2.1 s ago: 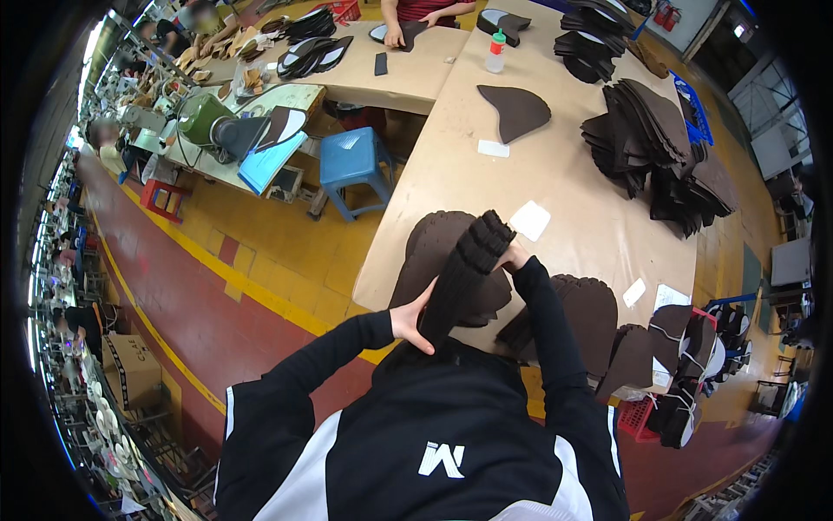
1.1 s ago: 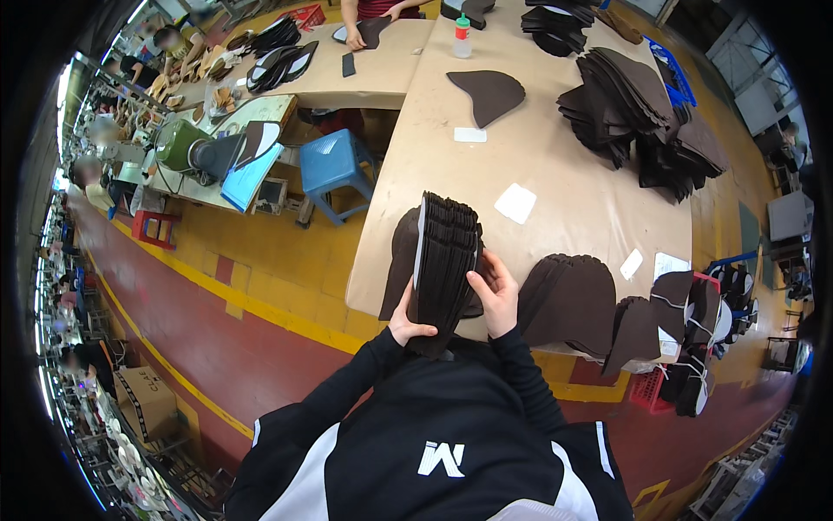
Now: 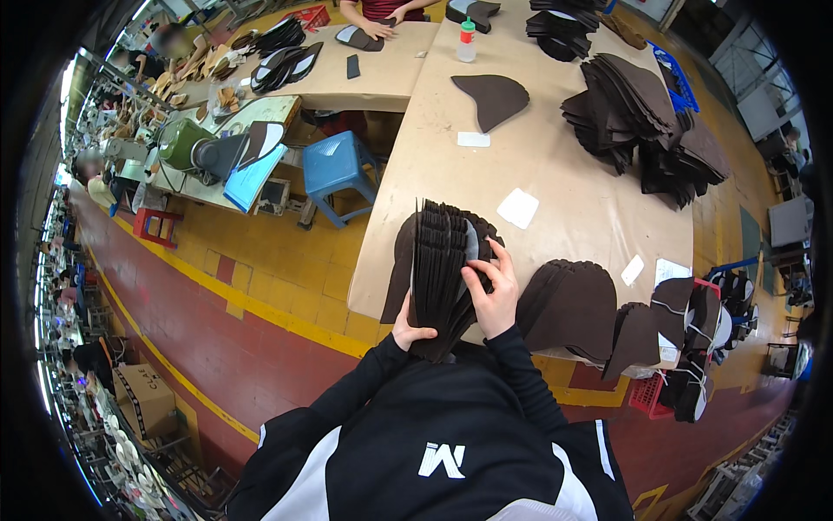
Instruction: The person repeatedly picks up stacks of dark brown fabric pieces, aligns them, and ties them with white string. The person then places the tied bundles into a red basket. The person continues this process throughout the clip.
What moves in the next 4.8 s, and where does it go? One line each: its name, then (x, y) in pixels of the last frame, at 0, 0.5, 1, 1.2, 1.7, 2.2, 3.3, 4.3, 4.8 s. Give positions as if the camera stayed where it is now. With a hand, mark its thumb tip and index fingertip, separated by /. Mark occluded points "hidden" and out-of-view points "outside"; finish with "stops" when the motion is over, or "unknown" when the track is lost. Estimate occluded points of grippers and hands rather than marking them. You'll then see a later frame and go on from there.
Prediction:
right hand: (471, 271)/(474, 264) (465, 272)/(474, 262) (478, 276)/(494, 249) (485, 280)/(494, 252) (472, 275)/(487, 250) (463, 276)/(474, 270) (475, 279)/(467, 264) (457, 273)/(461, 270) (460, 275)/(461, 256)

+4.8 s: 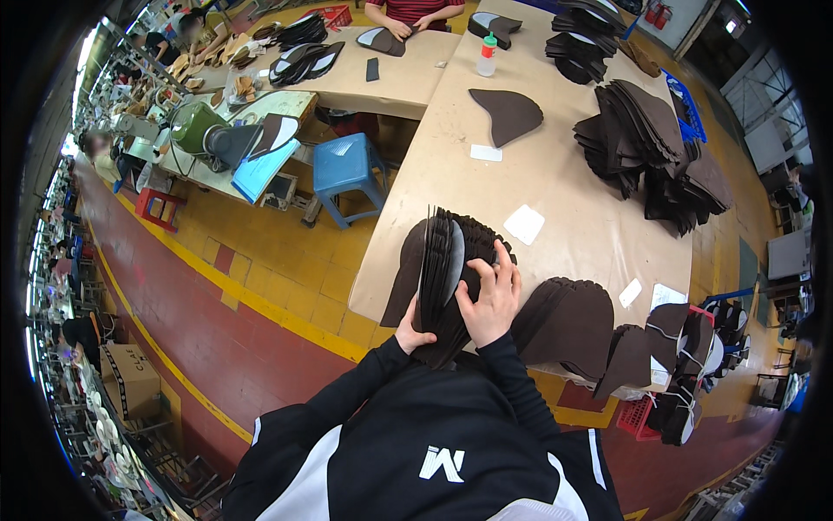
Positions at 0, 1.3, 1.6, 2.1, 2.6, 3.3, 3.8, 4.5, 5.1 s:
stack of brown fabric pieces with grey patch: (452, 276) (453, 273) (458, 265) (461, 263) (597, 333) (586, 402) (612, 360) (625, 361) (618, 383)
left hand: (435, 340)/(427, 289) (429, 338)/(427, 289) (439, 333)/(426, 285) (462, 325)/(439, 281) (398, 291)/(416, 315) (576, 407)/(573, 369) (601, 382)/(579, 363) (616, 387)/(605, 352) (607, 380)/(616, 350)
right hand: (467, 284)/(469, 265) (445, 282)/(463, 278) (443, 300)/(470, 267) (462, 305)/(507, 266) (602, 379)/(611, 352) (604, 438)/(618, 406) (640, 373)/(648, 356) (644, 390)/(657, 361) (632, 392)/(660, 368)

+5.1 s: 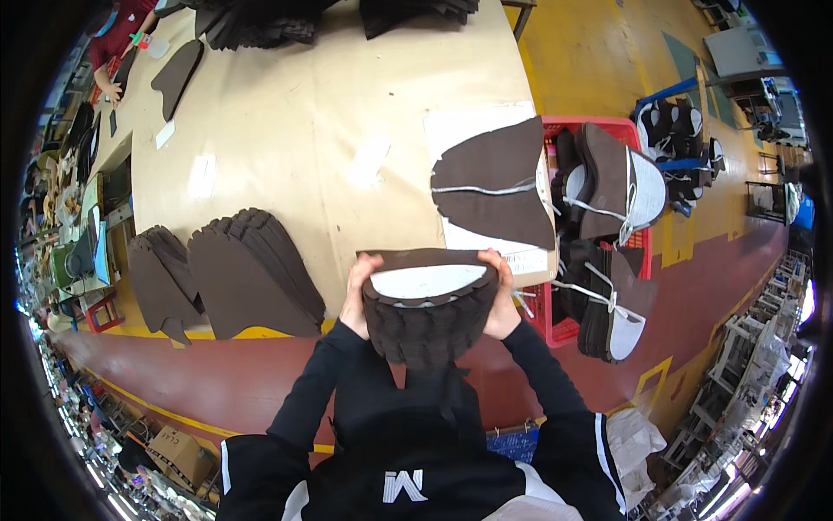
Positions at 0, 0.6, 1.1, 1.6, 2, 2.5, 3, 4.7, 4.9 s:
stack of brown fabric pieces with grey patch: (428, 302) (425, 292) (421, 277) (411, 266) (410, 264) (409, 266) (409, 266) (432, 320) (435, 314)
left hand: (397, 307)/(370, 267) (384, 298)/(383, 264) (381, 312)/(369, 265) (378, 289)/(335, 257) (389, 309)/(383, 281) (404, 320)/(408, 304) (457, 354)/(470, 323) (374, 330)/(384, 328) (376, 335)/(385, 324)
right hand: (456, 312)/(493, 263) (465, 287)/(475, 256) (458, 298)/(464, 246) (515, 307)/(517, 304) (491, 303)/(492, 304) (497, 428)/(494, 433) (451, 337)/(446, 337) (476, 313)/(468, 307) (480, 307)/(473, 304)

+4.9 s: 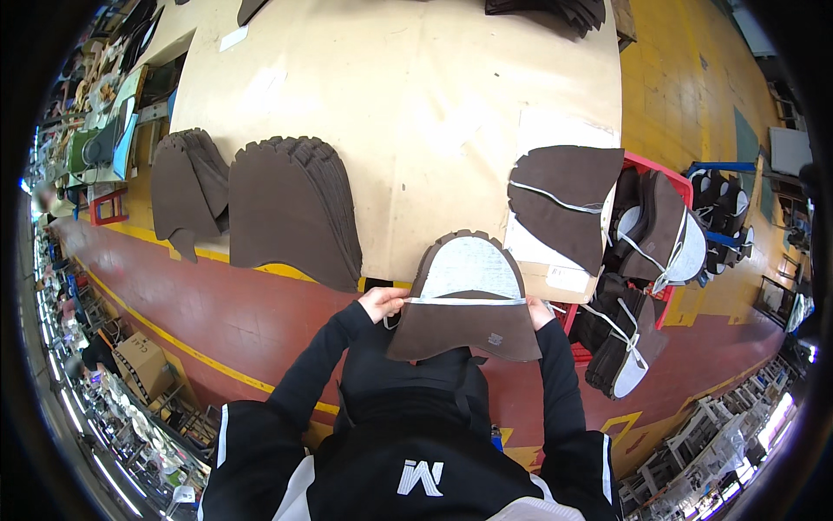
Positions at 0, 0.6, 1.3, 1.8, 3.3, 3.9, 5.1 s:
stack of brown fabric pieces with grey patch: (465, 297) (477, 278) (484, 250) stops
white string: (465, 301) (474, 309) (397, 292) (485, 272) (480, 255) (463, 262) (447, 246)
left hand: (400, 301)/(411, 292) (406, 275)/(418, 264) (403, 258)/(425, 240) (491, 278)/(510, 247) (431, 252)/(439, 259) (426, 232)/(425, 230) (430, 252)/(437, 250)
right hand: (507, 303)/(500, 297) (530, 281)/(520, 271) (569, 277)/(564, 266) (503, 275)/(502, 286) (442, 270)/(432, 258) (454, 269)/(459, 292) (443, 261)/(440, 250)

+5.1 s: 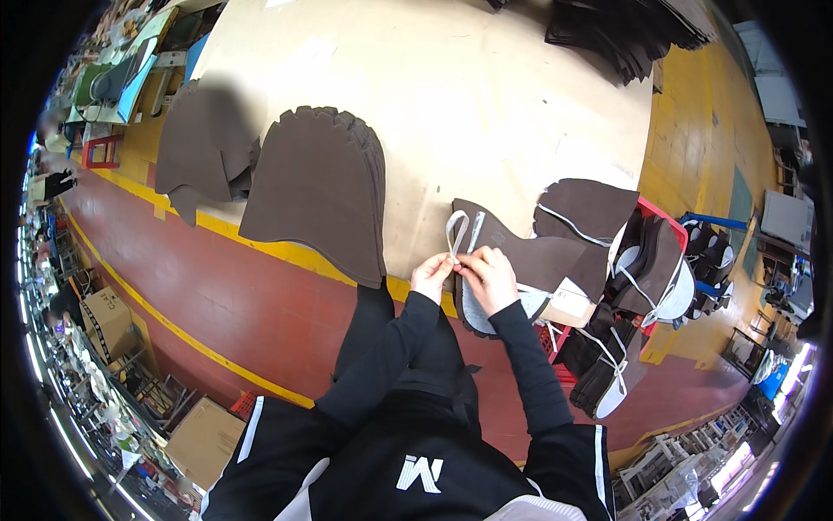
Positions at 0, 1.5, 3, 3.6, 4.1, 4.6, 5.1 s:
stack of brown fabric pieces with grey patch: (512, 266) (512, 266) (681, 300) (670, 272) (582, 227) (590, 230) (590, 230)
stack of brown fabric pieces: (318, 190) (318, 190) (318, 190) (318, 190) (318, 190) (318, 190) (339, 189)
white string: (466, 255) (476, 274) (694, 282) (684, 241) (583, 193) (597, 200) (597, 200)
left hand: (448, 259)/(455, 258) (434, 236)/(433, 232) (428, 292)/(429, 288) (447, 323)/(449, 318) (433, 321)/(435, 313) (320, 252)/(322, 239) (324, 212)/(306, 185)
right hand: (464, 270)/(464, 259) (558, 291)/(561, 282) (666, 331)/(656, 312) (668, 315)/(662, 292) (605, 266)/(595, 257) (598, 262)/(611, 262) (389, 228)/(425, 218)

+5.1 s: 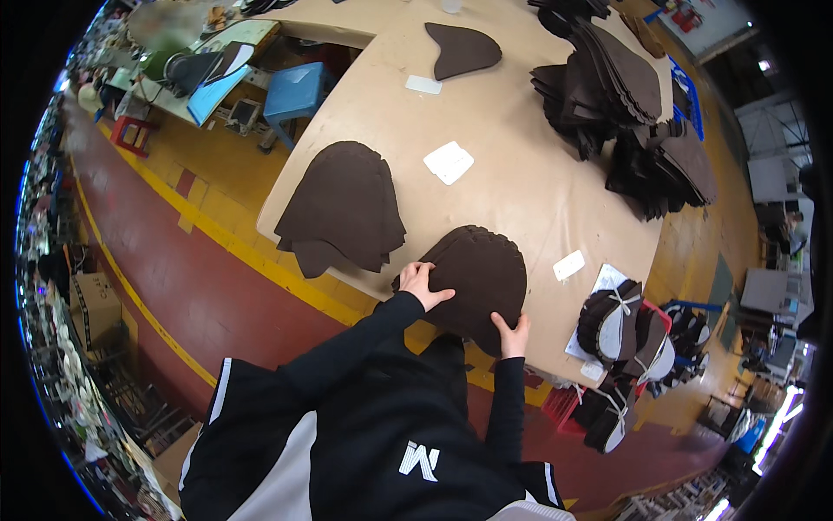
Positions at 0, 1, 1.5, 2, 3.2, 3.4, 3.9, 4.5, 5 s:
stack of brown fabric pieces: (474, 283) (466, 298) (462, 292) (456, 288) (484, 307) (480, 298) (478, 277) (474, 284) (473, 283)
left hand: (455, 296)/(429, 267) (436, 290)/(451, 225) (435, 272)/(447, 251) (433, 261)/(440, 248) (399, 346)/(466, 286) (412, 340)/(449, 272) (430, 328)/(440, 280) stops
right hand: (492, 313)/(510, 307) (480, 318)/(541, 295) (487, 304)/(507, 288) (480, 302)/(486, 290) (508, 291)/(510, 277) (516, 266)/(511, 257) (507, 294)/(516, 281) (503, 311)/(512, 300) (495, 306)/(501, 306)

